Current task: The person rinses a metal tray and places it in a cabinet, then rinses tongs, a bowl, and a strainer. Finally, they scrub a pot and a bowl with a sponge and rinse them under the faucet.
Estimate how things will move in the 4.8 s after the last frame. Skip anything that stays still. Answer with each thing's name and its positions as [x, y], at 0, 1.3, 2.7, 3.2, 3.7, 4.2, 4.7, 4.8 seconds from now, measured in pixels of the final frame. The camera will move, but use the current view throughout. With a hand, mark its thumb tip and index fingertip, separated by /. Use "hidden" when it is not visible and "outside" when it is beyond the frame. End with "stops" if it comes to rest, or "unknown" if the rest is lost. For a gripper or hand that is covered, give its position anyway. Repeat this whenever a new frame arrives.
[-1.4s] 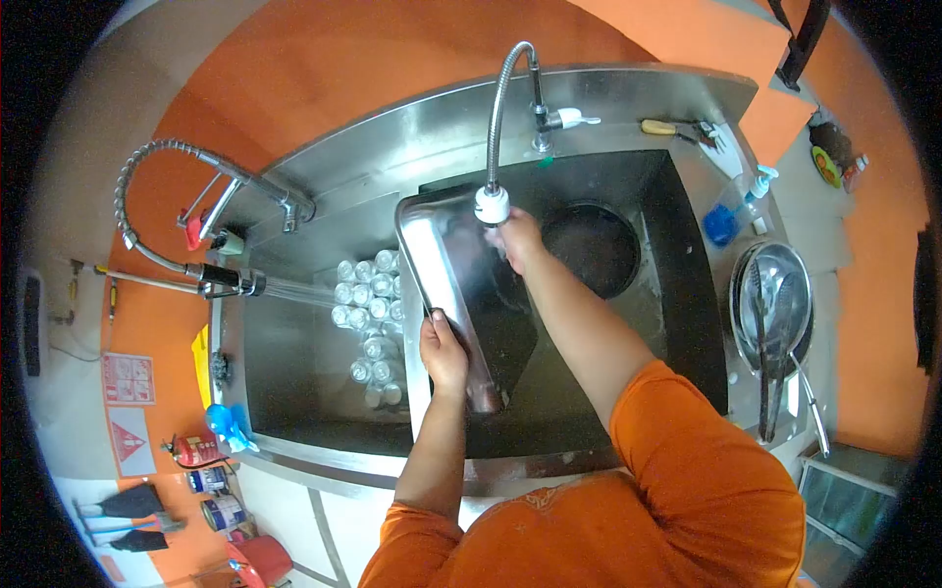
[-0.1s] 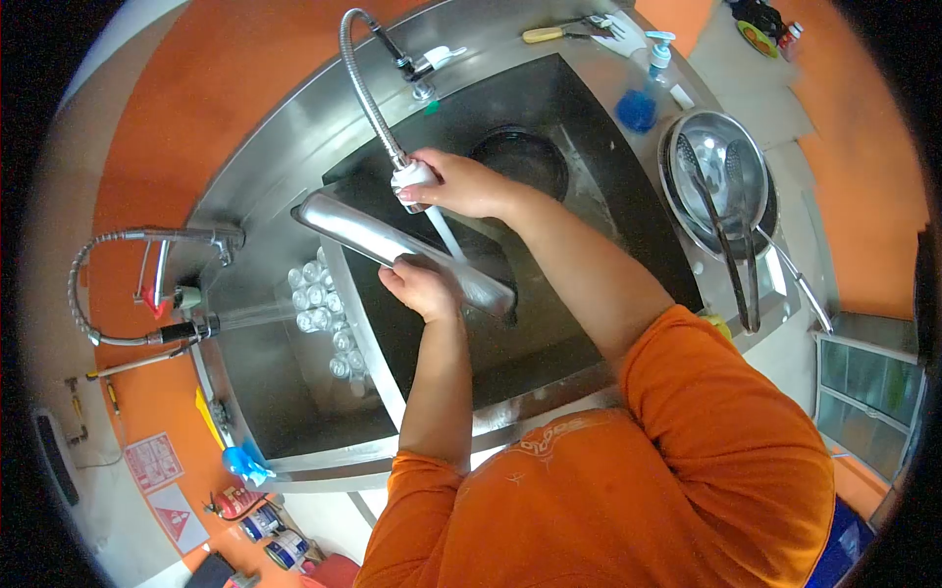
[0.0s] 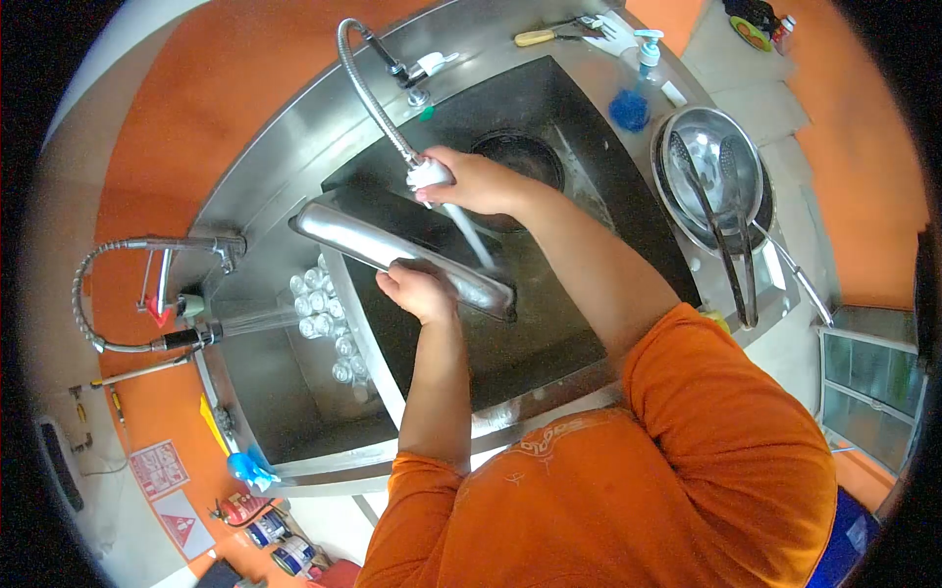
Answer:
rectangular steel tray: [408, 257] [398, 265] [315, 296] [215, 336] [366, 327] [833, 502] hidden hidden
white tap lever: [434, 62] [434, 62] [420, 40] [433, 51] stops
left hand: [394, 263]/[398, 257] [357, 300]/[371, 284] [327, 405]/[325, 388] [283, 450]/[245, 469] [337, 459]/[314, 436] unknown
right hand: [419, 199]/[425, 163] [476, 300]/[472, 258] [367, 51]/[387, 48] [511, 266]/[503, 230] [645, 385]/[640, 367] unknown

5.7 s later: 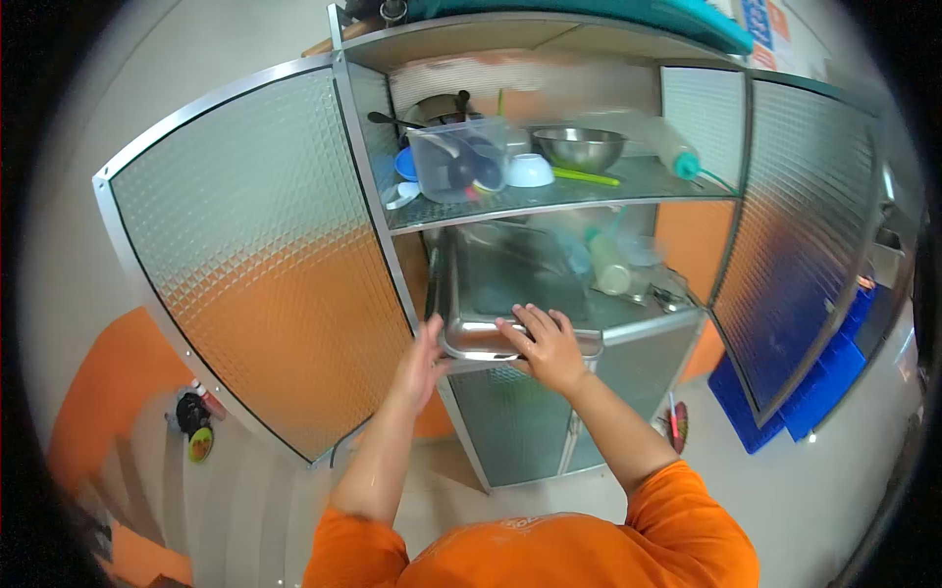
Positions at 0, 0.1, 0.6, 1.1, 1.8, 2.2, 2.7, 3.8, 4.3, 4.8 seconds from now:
rectangular steel tray: [512, 291] [513, 271] [470, 286] [433, 424] hidden hidden hidden hidden hidden hidden
left hand: [421, 332]/[447, 333] [409, 421]/[425, 416] outside unknown
right hand: [517, 360]/[503, 325] [501, 331]/[496, 294] [488, 351]/[481, 316] [363, 540]/[355, 534] unknown

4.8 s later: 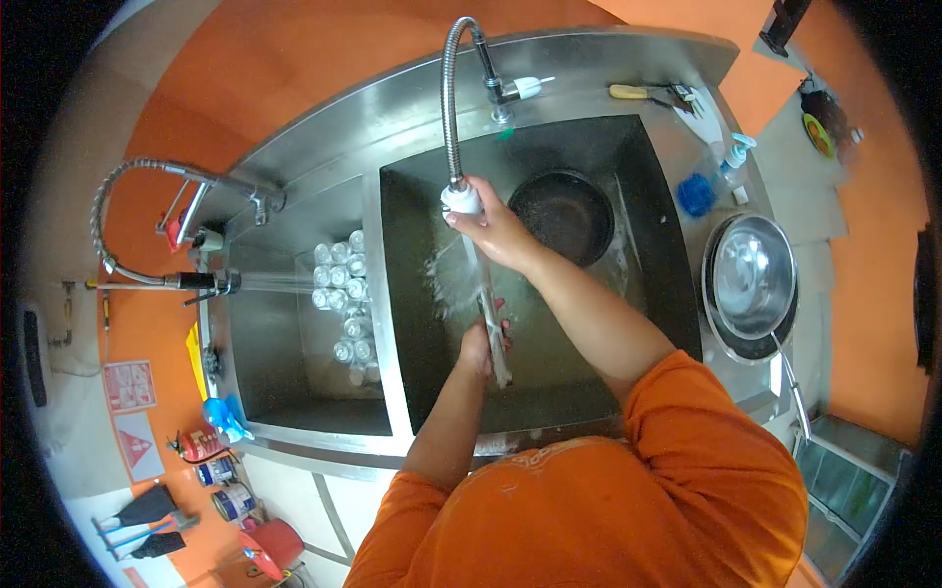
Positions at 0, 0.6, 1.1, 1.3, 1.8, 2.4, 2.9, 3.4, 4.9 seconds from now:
metal tongs: [489, 312] [493, 251] [472, 248] [463, 283] [464, 302] [504, 254] [492, 257] [443, 263] [476, 329]
left hand: [485, 309]/[501, 304] [499, 248]/[491, 238] [478, 254]/[476, 250] [469, 290]/[474, 294] [460, 310]/[470, 315] [479, 240]/[476, 242] [506, 273]/[506, 261] [471, 298]/[469, 291] [489, 343]/[472, 330]
right hand: [453, 216]/[460, 181] [499, 245]/[497, 237] [473, 240]/[467, 248] [479, 248]/[477, 256] [464, 261]/[472, 262] [517, 209]/[514, 208] [507, 202]/[505, 207] [459, 261]/[463, 258] [478, 250]/[473, 267]

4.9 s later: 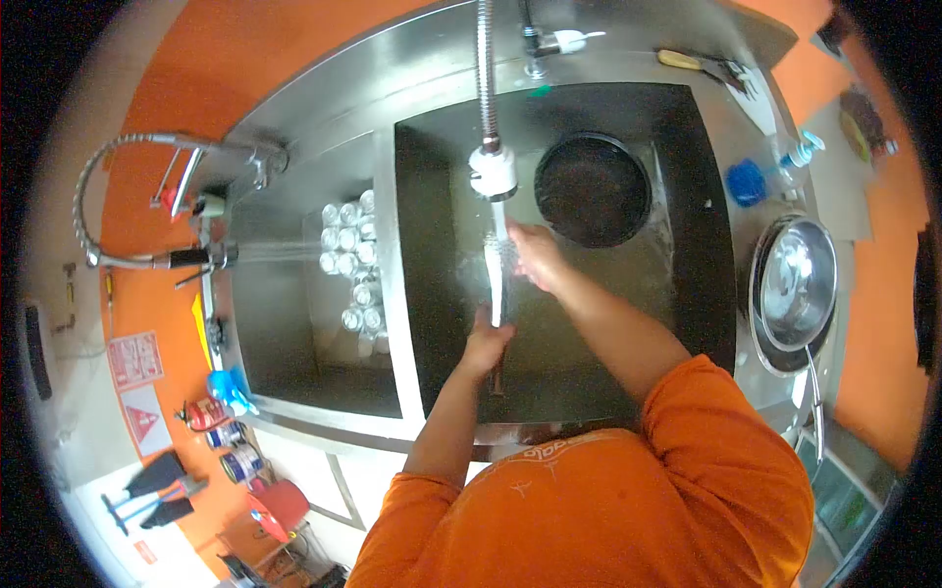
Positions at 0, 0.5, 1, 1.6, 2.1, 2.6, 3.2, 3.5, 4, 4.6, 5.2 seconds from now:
metal tongs: [497, 306] [484, 304] [522, 240] [522, 228] [519, 303] [470, 362] [395, 360] [384, 327] [373, 314] [374, 330] [378, 337]
small steel bowl: [796, 282] [796, 282] [796, 282] [796, 282] [796, 282] [790, 273] [643, 246] [509, 238] [503, 255] [513, 214] [477, 223]
left hand: [512, 324]/[492, 307] [498, 319]/[479, 304] [537, 262]/[516, 235] [522, 291]/[512, 272] [513, 354]/[481, 331] [483, 414]/[475, 399] [437, 395]/[441, 387] [436, 359]/[424, 350] [431, 356]/[417, 344] [428, 369]/[416, 358] [430, 374]/[418, 363]
right hand: [505, 221]/[499, 239] [484, 230]/[482, 233] [523, 205]/[523, 207] [558, 189]/[553, 198] [592, 311]/[598, 291] [822, 318]/[832, 313] [708, 264]/[714, 236] [554, 231]/[554, 217] [481, 232]/[478, 220] [546, 245]/[544, 245] [498, 263]/[486, 266]

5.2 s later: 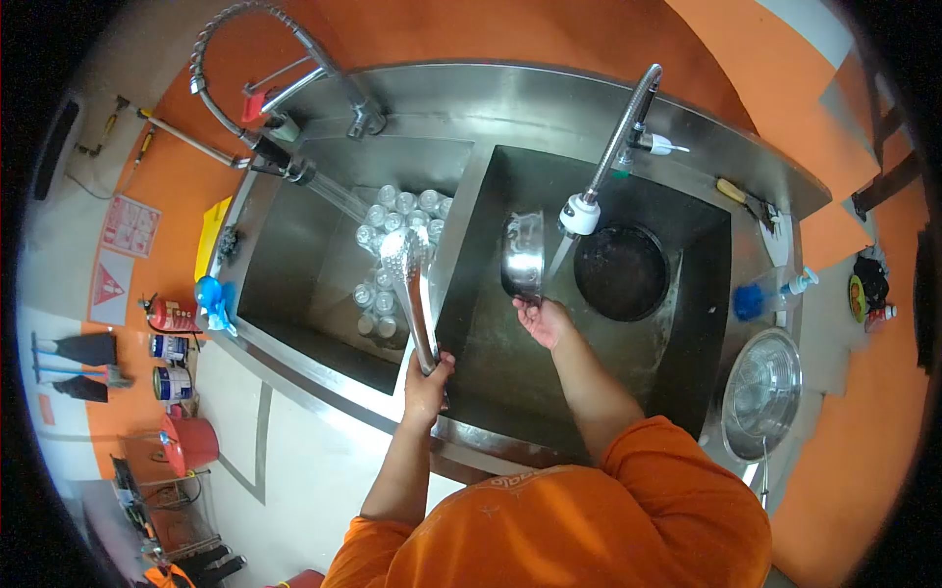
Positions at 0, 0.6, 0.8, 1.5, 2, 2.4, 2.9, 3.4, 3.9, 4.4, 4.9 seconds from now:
metal tongs: [417, 309] [432, 292] [432, 294] [425, 297] [432, 293] [443, 296] [426, 290] [459, 291] [519, 317] [473, 312] [560, 341]
small steel bowl: [524, 257] [543, 287] [564, 292] [555, 274] [539, 327] [533, 296] [503, 297] [580, 302] [536, 282] [594, 298] [576, 320]
left hand: [450, 359]/[439, 347] [464, 351]/[454, 339] [462, 352]/[453, 340] [457, 352]/[448, 340] [464, 349]/[455, 338] [471, 354]/[463, 344] [459, 347]/[447, 336] [477, 353]/[463, 348] [502, 376]/[479, 338] [466, 378]/[442, 343] [528, 397]/[515, 365]
right hand: [533, 295]/[523, 293] [548, 324]/[546, 330] [567, 326]/[558, 329] [560, 292]/[555, 288] [576, 323]/[578, 320] [569, 315]/[569, 311] [545, 316]/[541, 318] [604, 310]/[605, 301] [574, 301]/[583, 279] [615, 312]/[601, 294] [615, 350]/[626, 317]

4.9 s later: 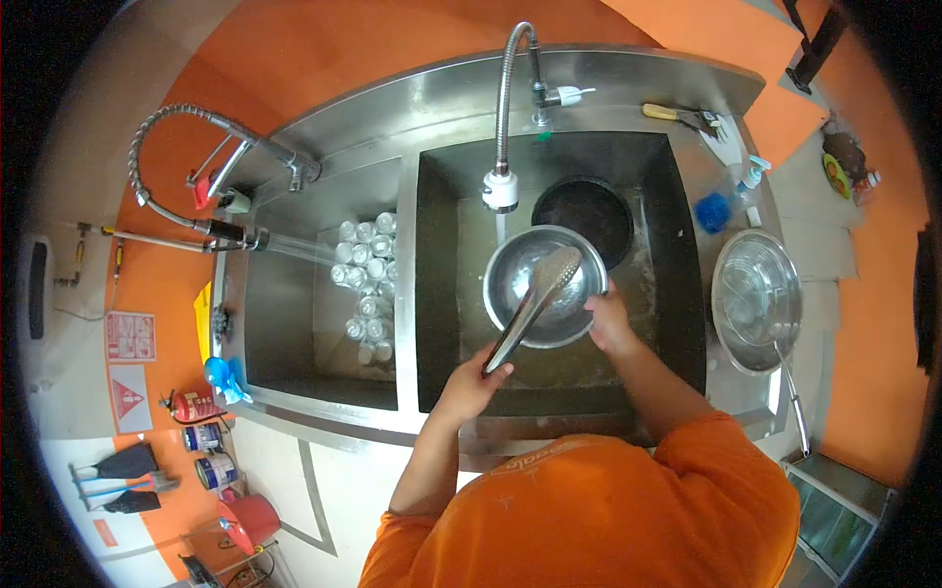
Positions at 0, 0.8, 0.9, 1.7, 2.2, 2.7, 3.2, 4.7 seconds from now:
metal tongs: [527, 312] [518, 358] [521, 363] [374, 397] [345, 451] [340, 468] [351, 475] [344, 482]
small steel bowl: [545, 287] [559, 338] [560, 344] [404, 358] [352, 403] [345, 427] [358, 434] [348, 446]
wire strainer with long handle: [757, 300] [757, 300] [757, 300] [767, 288] [471, 223] [469, 157] [446, 132] [464, 189]
left hand: [511, 373]/[493, 347] [503, 359]/[522, 369] [510, 361]/[529, 371] [382, 396]/[392, 409] [348, 437]/[368, 436] [348, 454]/[362, 443] [356, 459]/[374, 450] [342, 469]/[365, 460]
right hand: [587, 303]/[589, 268] [608, 357]/[618, 307] [609, 368]/[622, 316] [808, 405]/[812, 400] [549, 286]/[563, 287] [464, 241]/[463, 246] [472, 221]/[475, 228] [502, 260]/[511, 257]

